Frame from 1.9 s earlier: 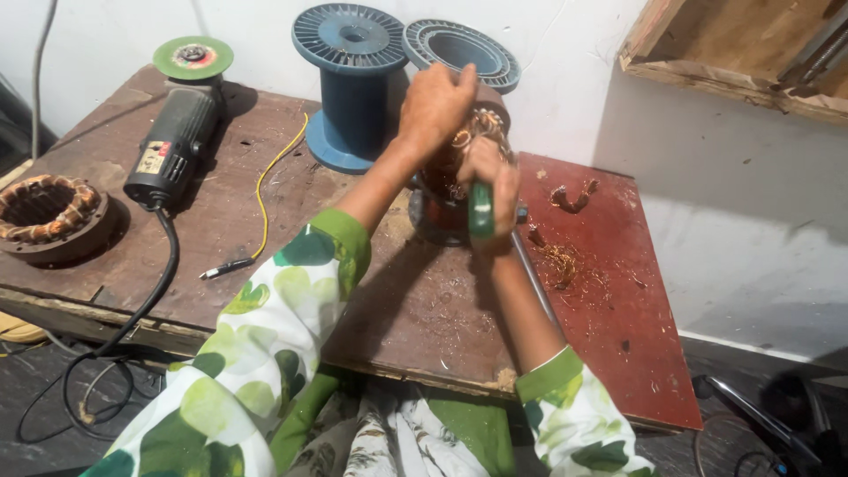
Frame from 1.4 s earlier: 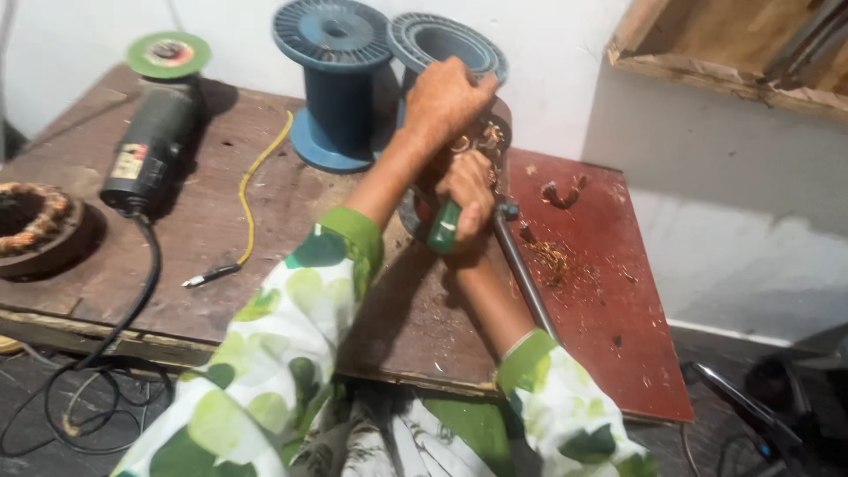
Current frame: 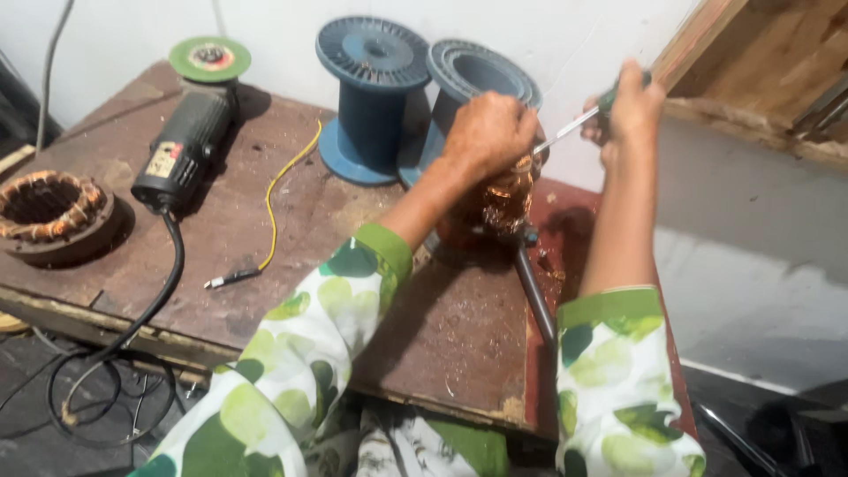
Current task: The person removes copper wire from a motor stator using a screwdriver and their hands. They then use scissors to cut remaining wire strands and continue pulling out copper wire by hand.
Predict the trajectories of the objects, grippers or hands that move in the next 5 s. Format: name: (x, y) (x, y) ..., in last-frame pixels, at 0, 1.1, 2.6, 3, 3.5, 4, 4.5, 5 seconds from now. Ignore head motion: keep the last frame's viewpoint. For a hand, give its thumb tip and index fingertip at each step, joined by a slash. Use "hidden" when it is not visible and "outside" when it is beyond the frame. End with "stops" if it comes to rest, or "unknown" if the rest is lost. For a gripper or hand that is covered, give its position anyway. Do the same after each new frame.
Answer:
green-handled screwdriver: (590, 114) (598, 144) (651, 127) (613, 117) (602, 105) (589, 115) (579, 130) (556, 129)
motor stator with tangled copper windings: (496, 183) (489, 184) (500, 182) (495, 189) (496, 194) stops
bundle of copper wire: (522, 175) (507, 179) (514, 169) (496, 171) (500, 165) (501, 161) (518, 193) (522, 191)
left hand: (529, 114)/(524, 137) (510, 107)/(494, 140) (512, 106)/(503, 131) (524, 118)/(504, 150) (518, 117)/(493, 156) (519, 120)/(495, 153) (523, 140)/(519, 156) (519, 131)/(512, 154)
right hand: (634, 56)/(619, 72) (657, 98)/(640, 109) (733, 80)/(727, 89) (664, 70)/(676, 78) (651, 59)/(669, 61) (622, 54)/(634, 69) (619, 67)/(612, 85) (587, 73)/(575, 92)

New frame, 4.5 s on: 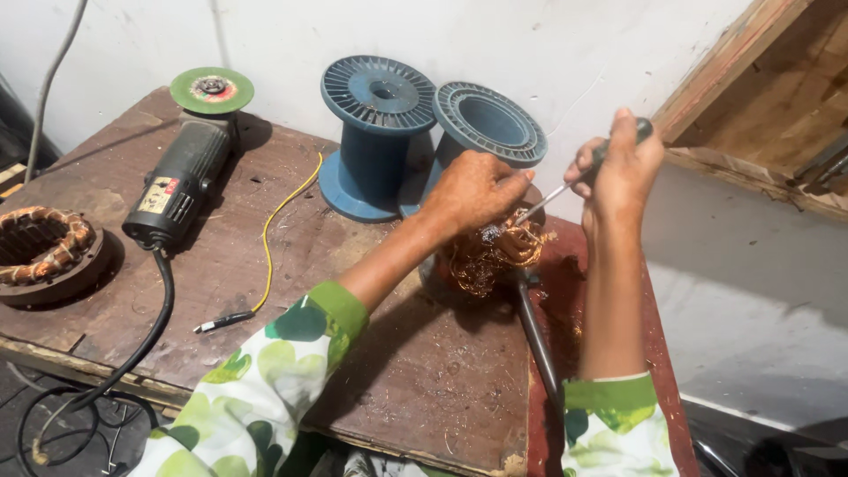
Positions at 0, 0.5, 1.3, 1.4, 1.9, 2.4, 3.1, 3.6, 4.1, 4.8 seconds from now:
green-handled screwdriver: (583, 174) (558, 168) (538, 282) (523, 295) (581, 170) (557, 188) (503, 312) (498, 363) stops
motor stator with tangled copper windings: (494, 238) (498, 235) (491, 231) (491, 229) (493, 229) (507, 246) (488, 232) (484, 228) (478, 211) (470, 207)
bundle of copper wire: (522, 237) (525, 230) (510, 224) (510, 225) (516, 231) (535, 242) (503, 226) (503, 226) (501, 208) (498, 207)
left hand: (525, 178)/(520, 192) (522, 168)/(513, 190) (513, 162)/(498, 192) (515, 163)/(499, 189) (516, 155)/(503, 178) (520, 171)/(508, 189) (488, 158)/(484, 183) (491, 148)/(483, 175) (495, 134)/(486, 168) (490, 130)/(477, 160)
right hand: (623, 111)/(615, 128) (589, 113)/(576, 130) (552, 299)/(568, 295) (531, 318)/(550, 311) (623, 95)/(619, 110) (582, 118)/(573, 136) (522, 270)/(541, 257) (506, 226)/(505, 213) (501, 203)/(506, 198) (487, 244)/(492, 217)

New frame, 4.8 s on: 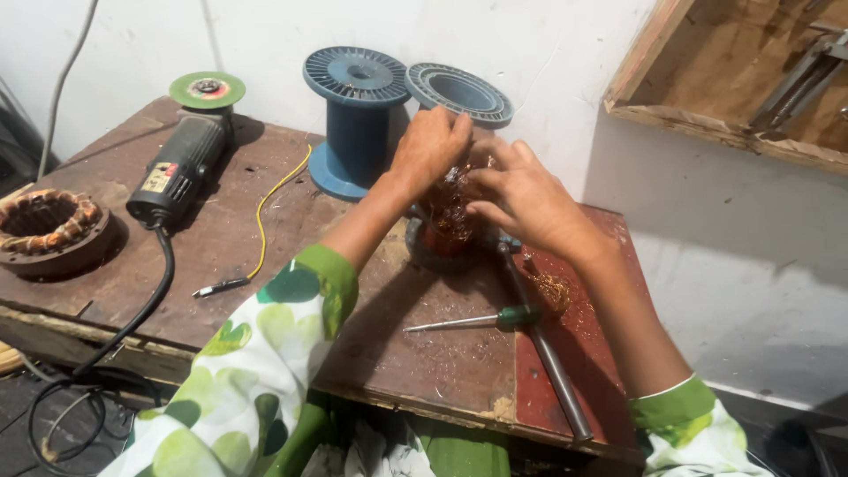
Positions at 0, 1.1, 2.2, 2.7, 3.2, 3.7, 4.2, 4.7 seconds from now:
motor stator with tangled copper windings: (454, 189) (466, 214) (466, 204) (448, 200) (441, 188) (453, 194) (457, 196) (463, 199)
bundle of copper wire: (476, 176) (488, 204) (489, 186) (468, 181) (455, 176) (476, 183) (478, 183) (485, 182)
left hand: (466, 113)/(458, 145) (482, 143)/(472, 160) (476, 131)/(471, 165) (466, 125)/(460, 150) (447, 116)/(437, 140) (471, 127)/(463, 149) (475, 125)/(467, 154) (482, 130)/(474, 153)
right hand: (470, 216)/(474, 192) (492, 229)/(509, 193) (499, 195)/(506, 188) (454, 224)/(485, 196) (432, 204)/(462, 199) (473, 256)/(489, 213) (491, 205)/(494, 176) (458, 213)/(477, 193)

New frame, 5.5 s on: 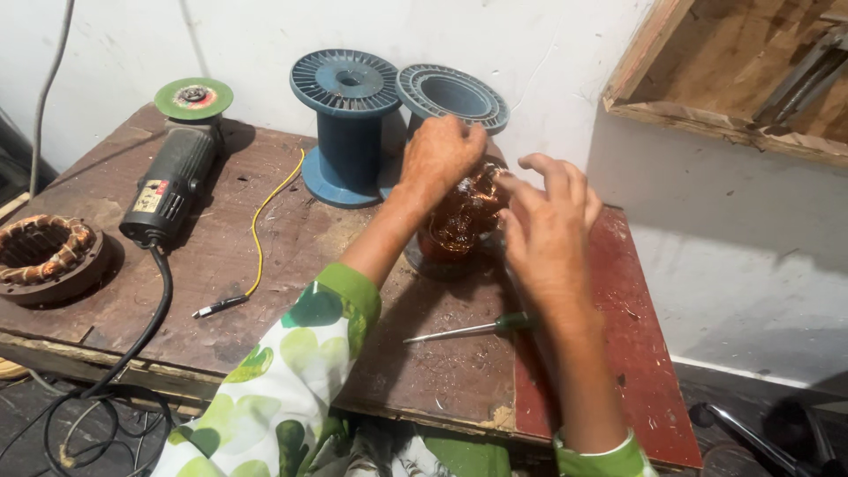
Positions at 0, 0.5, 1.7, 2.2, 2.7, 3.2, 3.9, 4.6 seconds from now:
motor stator with tangled copper windings: (466, 200) (465, 207) (476, 196) (474, 197) (480, 199) (478, 196) (471, 176) (456, 165)
bundle of copper wire: (488, 187) (487, 201) (493, 193) (484, 195) (496, 197) (498, 189) (497, 162) (479, 152)
left hand: (478, 129)/(471, 158) (491, 131)/(482, 153) (486, 132)/(476, 156) (481, 131)/(468, 152) (488, 131)/(479, 148) (490, 124)/(476, 147) (498, 111)/(469, 134) (486, 117)/(453, 100)
right hand: (502, 215)/(497, 190) (527, 217)/(497, 197) (497, 213)/(504, 226) (484, 230)/(469, 249) (508, 227)/(497, 250) (512, 215)/(517, 231) (515, 174)/(521, 194) (491, 170)/(497, 177)

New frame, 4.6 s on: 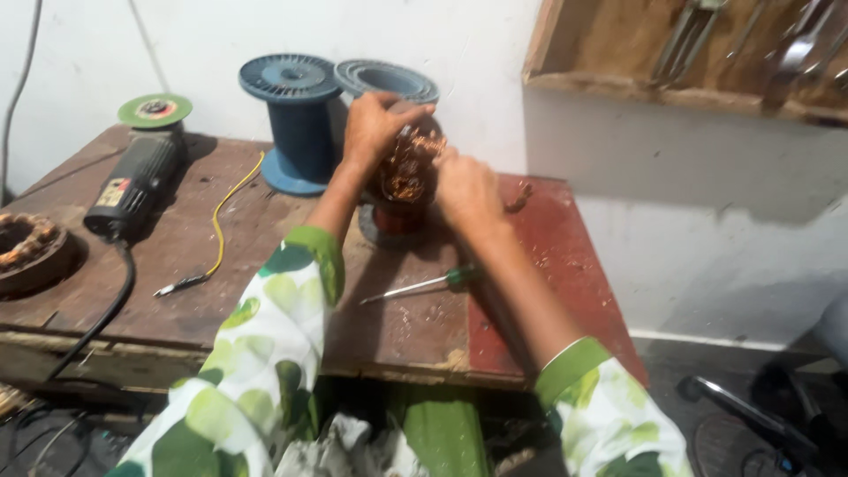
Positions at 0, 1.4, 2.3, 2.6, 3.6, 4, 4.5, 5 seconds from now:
motor stator with tangled copper windings: (411, 158) (403, 154) (422, 146) (432, 146) (443, 140) (453, 136) (452, 142) (441, 151)
bundle of copper wire: (429, 143) (424, 147) (449, 127) (456, 128) (469, 134) (482, 135) (475, 139) (476, 145)
left hand: (430, 108)/(401, 100) (431, 114)/(404, 108) (459, 98)/(422, 75) (448, 94)/(419, 93) (465, 99)/(439, 87) (482, 110)/(453, 88) (471, 104)/(448, 80) (476, 113)/(444, 99)
right hand: (441, 157)/(449, 165) (425, 161)/(431, 181) (469, 135)/(475, 112) (459, 134)/(471, 153) (468, 136)/(465, 154) (486, 139)/(480, 163) (480, 141)/(479, 158) (487, 148)/(501, 138)

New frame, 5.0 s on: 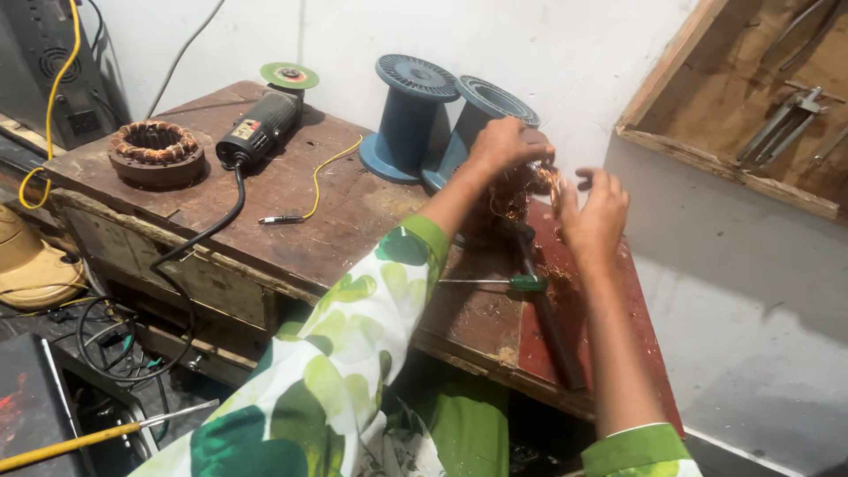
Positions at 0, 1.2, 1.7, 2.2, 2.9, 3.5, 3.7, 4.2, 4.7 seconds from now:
motor stator with tangled copper windings: (517, 175) (515, 166) (515, 170) (506, 162) (500, 161) (498, 170) (504, 171) (514, 184) (503, 172)
bundle of copper wire: (549, 179) (539, 159) (547, 158) (547, 158) (513, 166) (512, 165) (513, 170) (530, 190) (523, 168)
left hand: (562, 148)/(531, 131) (524, 112)/(539, 136) (521, 119)/(535, 140) (526, 136)/(514, 145) (532, 121)/(506, 152) (520, 129)/(506, 153) (524, 138)/(505, 150) (547, 154)/(523, 163) (528, 137)/(514, 155)
right hand: (562, 183)/(576, 177) (511, 201)/(523, 184) (499, 210)/(498, 195) (515, 195)/(509, 173) (537, 167)/(537, 159) (510, 181)/(527, 158) (504, 179)/(530, 182) (526, 193)/(539, 196) (528, 199)/(511, 180)

